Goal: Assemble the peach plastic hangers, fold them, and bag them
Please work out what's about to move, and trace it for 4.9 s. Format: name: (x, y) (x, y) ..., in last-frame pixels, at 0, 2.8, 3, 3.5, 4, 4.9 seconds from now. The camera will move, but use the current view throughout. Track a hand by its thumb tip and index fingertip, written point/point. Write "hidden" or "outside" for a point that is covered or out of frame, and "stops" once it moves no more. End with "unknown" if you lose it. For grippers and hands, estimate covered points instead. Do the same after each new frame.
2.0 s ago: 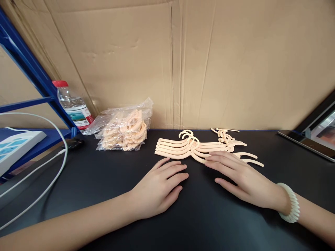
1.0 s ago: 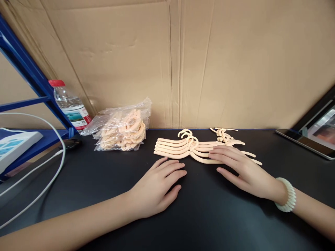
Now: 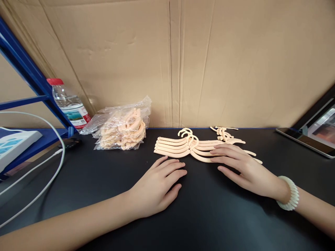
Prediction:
peach hanger end piece: hidden hidden hidden hidden (222, 131) (190, 157)
left hand: (179, 184)/(188, 175) outside/(176, 243) (182, 185)/(195, 188) (179, 189)/(191, 191) (181, 187)/(192, 192) (189, 182)/(190, 161)
right hand: (221, 167)/(209, 163) (257, 106)/(249, 109) (227, 132)/(223, 135) (232, 132)/(224, 135) (226, 135)/(223, 138) (199, 156)/(202, 155)

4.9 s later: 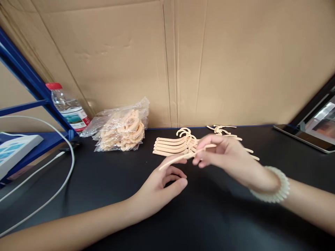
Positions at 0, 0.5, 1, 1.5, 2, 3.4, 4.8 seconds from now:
peach plastic hanger: (187, 150) (188, 151) (199, 151) (209, 154) (213, 154) (215, 162) (216, 144)
peach hanger end piece: (186, 156) (163, 160) (151, 152) (149, 151) (152, 151) (155, 161) (157, 148)
left hand: (186, 180)/(187, 160) (177, 165)/(174, 172) (168, 163)/(161, 168) (166, 160)/(162, 163) (165, 162)/(163, 162) (170, 180)/(160, 174) (137, 146)/(132, 148)
right hand: (195, 155)/(198, 153) (197, 156)/(198, 157) (205, 157)/(209, 160) (214, 158)/(213, 158) (218, 158)/(214, 156) (220, 166)/(213, 164) (217, 147)/(218, 143)

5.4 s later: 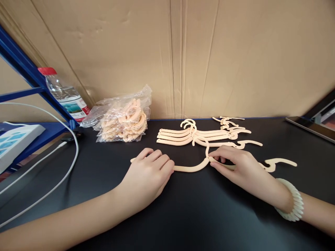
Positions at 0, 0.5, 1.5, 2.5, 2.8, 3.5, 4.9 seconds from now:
peach hanger end piece: (152, 150) (144, 159) stops
peach hanger end piece: hidden hidden hidden hidden hidden (225, 121) (162, 150)
left hand: (170, 167)/(169, 170) (189, 205)/(195, 182) (186, 204)/(199, 195) (186, 205)/(198, 195) (185, 205)/(199, 196) (184, 202)/(201, 197) (170, 150)/(169, 164)
right hand: (212, 161)/(209, 163) (218, 162)/(213, 162) (218, 161)/(219, 167) (215, 175)/(215, 182) (244, 124)/(243, 125) (228, 122)/(233, 125) (194, 133)/(197, 138)

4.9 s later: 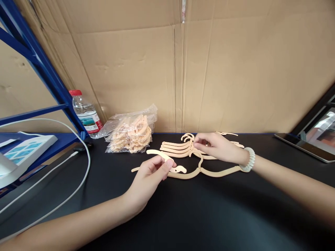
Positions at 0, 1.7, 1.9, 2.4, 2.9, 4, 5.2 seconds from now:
peach plastic hanger: (192, 151) (225, 162) (227, 164) (228, 166) (227, 170) (221, 151) (199, 166)
peach hanger end piece: (167, 160) (156, 156) (159, 156) (162, 157) (164, 161) (154, 170) (149, 170)
left hand: (174, 160)/(172, 172) (171, 162)/(168, 166) (170, 163)/(169, 167) (172, 169)/(172, 171) (175, 173)/(168, 175) (174, 168)/(167, 173) (189, 233)/(199, 211)
right hand: (193, 146)/(196, 151) (228, 169)/(226, 172) (229, 171)/(223, 170) (229, 171)/(223, 171) (231, 175)/(224, 173) (226, 167)/(224, 160) (215, 172)/(207, 169)

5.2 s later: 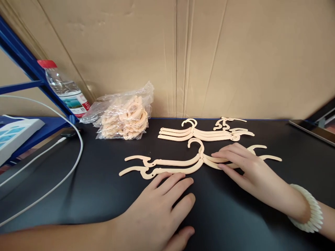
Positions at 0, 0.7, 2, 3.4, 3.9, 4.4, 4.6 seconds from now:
peach hanger end piece: (143, 160) (150, 144) stops
left hand: (189, 231)/(200, 207) (187, 217)/(193, 191) (181, 198)/(197, 196) (181, 199)/(202, 196) (182, 198)/(203, 196) (179, 199)/(204, 197) (178, 199)/(202, 198)
right hand: (221, 164)/(212, 160) (225, 160)/(216, 156) (221, 187)/(210, 188) (224, 210)/(234, 225) (228, 209)/(233, 222) (223, 200)/(231, 213) (225, 183)/(233, 196)

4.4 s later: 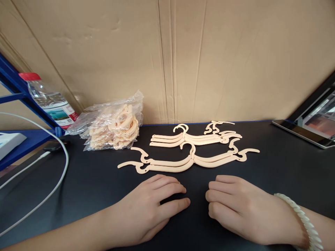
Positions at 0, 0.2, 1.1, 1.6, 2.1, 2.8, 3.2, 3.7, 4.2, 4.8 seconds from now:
peach hanger end piece: (223, 123) (223, 123) (223, 123) (221, 124) (223, 119) hidden (163, 192) (174, 203) (173, 190) (152, 197)
left hand: (170, 210)/(194, 205) (168, 210)/(192, 206) (170, 210)/(192, 210) (171, 211)/(191, 209) (170, 210)/(192, 210) (176, 205)/(186, 173) (171, 179)/(176, 186) (176, 192)/(182, 201) (164, 194)/(167, 201) (170, 183)/(169, 194)
right hand: (211, 207)/(221, 219) (213, 189)/(221, 201) (225, 123)/(216, 122) (220, 123)/(215, 124) (227, 120)/(219, 118) (206, 149)/(202, 147) (188, 168)/(190, 166) (184, 184)/(189, 181) (185, 179)/(191, 188) (194, 148)/(188, 146)

